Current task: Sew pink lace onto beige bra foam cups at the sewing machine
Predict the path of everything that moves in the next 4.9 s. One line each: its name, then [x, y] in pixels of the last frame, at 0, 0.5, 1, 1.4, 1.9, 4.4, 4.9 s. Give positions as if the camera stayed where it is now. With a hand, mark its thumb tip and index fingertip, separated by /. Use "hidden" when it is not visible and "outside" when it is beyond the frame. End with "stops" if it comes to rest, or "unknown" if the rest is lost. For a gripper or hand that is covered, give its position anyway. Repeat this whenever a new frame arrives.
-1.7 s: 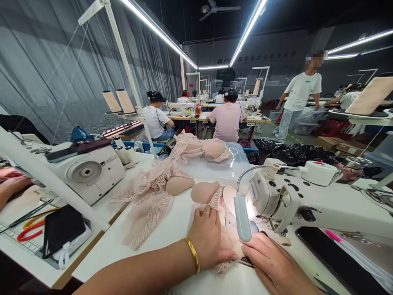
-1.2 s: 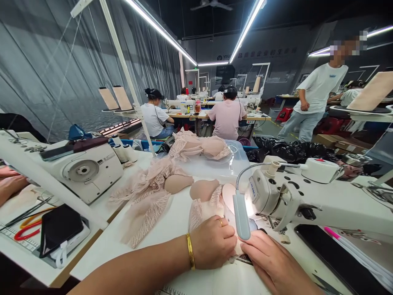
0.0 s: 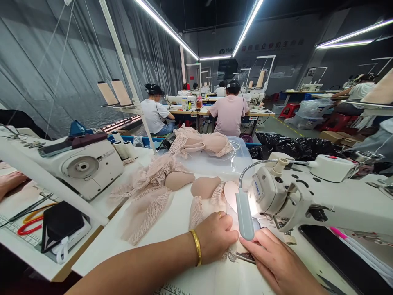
pink lace piece with foam cup: [217, 206] [218, 207] [223, 202] [225, 201] [236, 234] outside [241, 261]
left hand: [227, 239]/[226, 240] [236, 245]/[230, 243] unknown
right hand: [257, 251]/[240, 244] [257, 252]/[243, 247] [258, 243]/[247, 238] stops

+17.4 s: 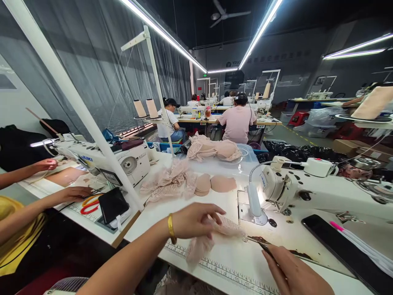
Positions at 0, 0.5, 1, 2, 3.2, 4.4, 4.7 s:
pink lace piece: [214, 234] [224, 225] [244, 256] [241, 257] [233, 247] [227, 210] [226, 209]
left hand: [215, 231]/[224, 216] [228, 243]/[227, 242] [238, 226]/[229, 229] [241, 229]/[235, 233] [206, 181]/[207, 182] [236, 238]/[231, 233] [241, 226]/[236, 225]
right hand: [267, 259]/[265, 254] [260, 256]/[257, 242] [259, 233]/[249, 228] [263, 228]/[249, 226] [258, 220]/[249, 229] [254, 228]/[242, 228] [268, 229]/[250, 220]

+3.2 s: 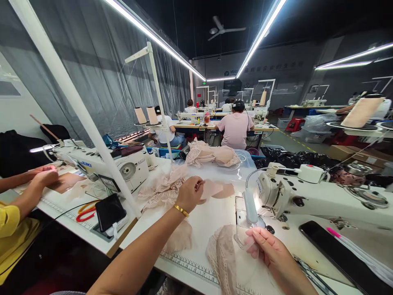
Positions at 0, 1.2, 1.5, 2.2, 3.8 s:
pink lace piece: [230, 256] [224, 217] [225, 216] [224, 213] [232, 205]
left hand: [204, 187]/[205, 188] [234, 246]/[229, 241] [239, 234]/[235, 233] [245, 235]/[243, 233] [248, 223]/[244, 220]
right hand: [255, 227]/[246, 236] [252, 235]/[240, 235] [266, 237]/[248, 227] [267, 241]/[253, 238] [267, 233]/[257, 231]

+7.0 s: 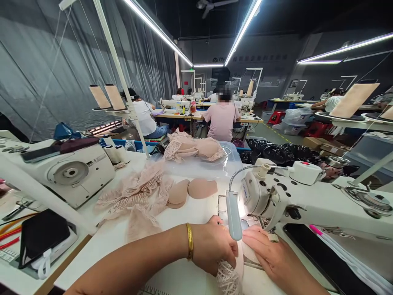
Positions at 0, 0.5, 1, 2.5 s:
pink lace piece: [230, 272] [231, 271] [233, 261] [245, 246]
left hand: [225, 276]/[223, 272] [224, 268]/[223, 265] [223, 251]/[217, 249] unknown

